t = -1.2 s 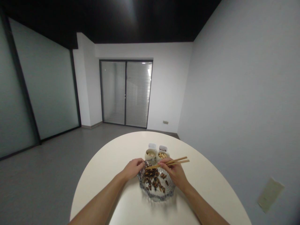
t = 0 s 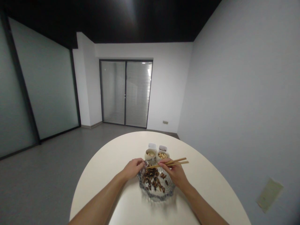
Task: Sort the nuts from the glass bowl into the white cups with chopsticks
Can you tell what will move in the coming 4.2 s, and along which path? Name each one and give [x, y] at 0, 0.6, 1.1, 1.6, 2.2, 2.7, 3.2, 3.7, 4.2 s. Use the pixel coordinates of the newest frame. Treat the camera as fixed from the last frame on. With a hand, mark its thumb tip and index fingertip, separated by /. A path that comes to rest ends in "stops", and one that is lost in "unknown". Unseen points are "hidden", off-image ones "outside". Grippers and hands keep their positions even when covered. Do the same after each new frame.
pair of wooden chopsticks: [169, 163] [177, 159] [182, 146] [181, 148] [171, 160] [169, 161] [174, 159] [184, 156] [185, 156]
right hand: [160, 163]/[159, 163] [167, 157]/[166, 157] [174, 144]/[174, 144] [173, 146]/[172, 146] [164, 159]/[163, 160] [161, 162]/[160, 162] [166, 159]/[164, 158] [176, 152]/[174, 151] [176, 153]/[174, 151]

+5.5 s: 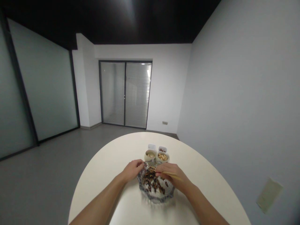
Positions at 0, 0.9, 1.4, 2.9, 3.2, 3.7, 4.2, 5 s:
pair of wooden chopsticks: [168, 174] [166, 172] [173, 169] [174, 162] [172, 163] [170, 165] [186, 159] [188, 157]
right hand: [157, 174]/[152, 173] [158, 174]/[154, 172] [163, 169]/[159, 168] [166, 162]/[165, 162] [164, 163]/[163, 164] [162, 165]/[161, 166] [176, 154]/[174, 154] [177, 153]/[175, 154]

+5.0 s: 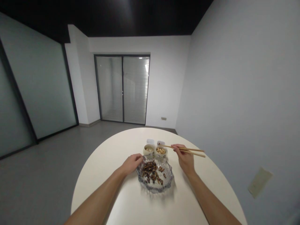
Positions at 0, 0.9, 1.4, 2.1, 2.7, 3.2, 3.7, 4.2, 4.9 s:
pair of wooden chopsticks: [185, 150] [168, 156] [169, 156] [184, 149] [182, 149] [168, 156] [169, 156] [167, 157] [181, 150]
right hand: [174, 146]/[172, 147] [160, 157]/[161, 158] [161, 156]/[161, 157] [176, 145]/[175, 146] [173, 146]/[171, 147] [161, 157]/[161, 158] [162, 156]/[162, 157] [160, 158]/[160, 159] [171, 147]/[170, 148]

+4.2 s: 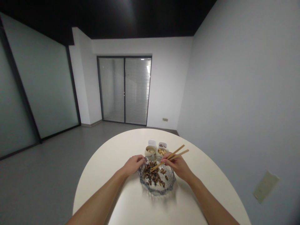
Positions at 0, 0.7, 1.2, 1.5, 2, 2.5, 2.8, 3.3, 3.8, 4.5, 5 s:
pair of wooden chopsticks: [169, 159] [183, 152] [182, 151] [186, 151] [178, 155] [175, 157] [173, 158] [175, 157] [186, 150] [176, 143] [176, 151]
right hand: [162, 160]/[162, 161] [174, 149]/[172, 149] [175, 149]/[173, 148] [178, 147]/[176, 148] [171, 153]/[171, 156] [168, 156]/[167, 157] [166, 158]/[165, 158] [167, 158]/[166, 158] [175, 148]/[174, 148] [171, 140]/[170, 140] [168, 150]/[168, 151]

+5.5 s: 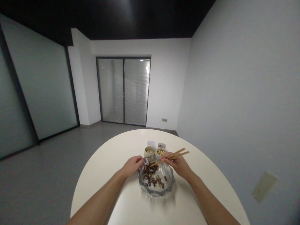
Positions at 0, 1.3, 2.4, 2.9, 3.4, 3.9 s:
pair of wooden chopsticks: [170, 158] [168, 157] [171, 157] [174, 154] [167, 159] [170, 164]
right hand: [162, 159]/[161, 160] [162, 157]/[162, 158] [163, 158]/[162, 158] [166, 153]/[165, 153] [160, 161]/[159, 157] [161, 166]/[163, 167]

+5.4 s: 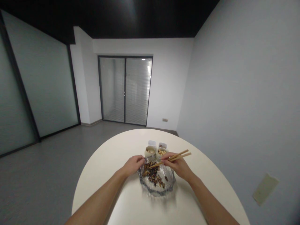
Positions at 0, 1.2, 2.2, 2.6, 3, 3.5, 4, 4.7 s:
pair of wooden chopsticks: [169, 160] [164, 139] [167, 162] [167, 163] [168, 164] [177, 158] [183, 144] [183, 149]
right hand: [162, 161]/[161, 159] [158, 139]/[157, 139] [159, 162]/[158, 163] [157, 163]/[157, 164] [158, 164]/[157, 164] [166, 155]/[166, 155] [174, 141]/[174, 141] [173, 146]/[174, 147]

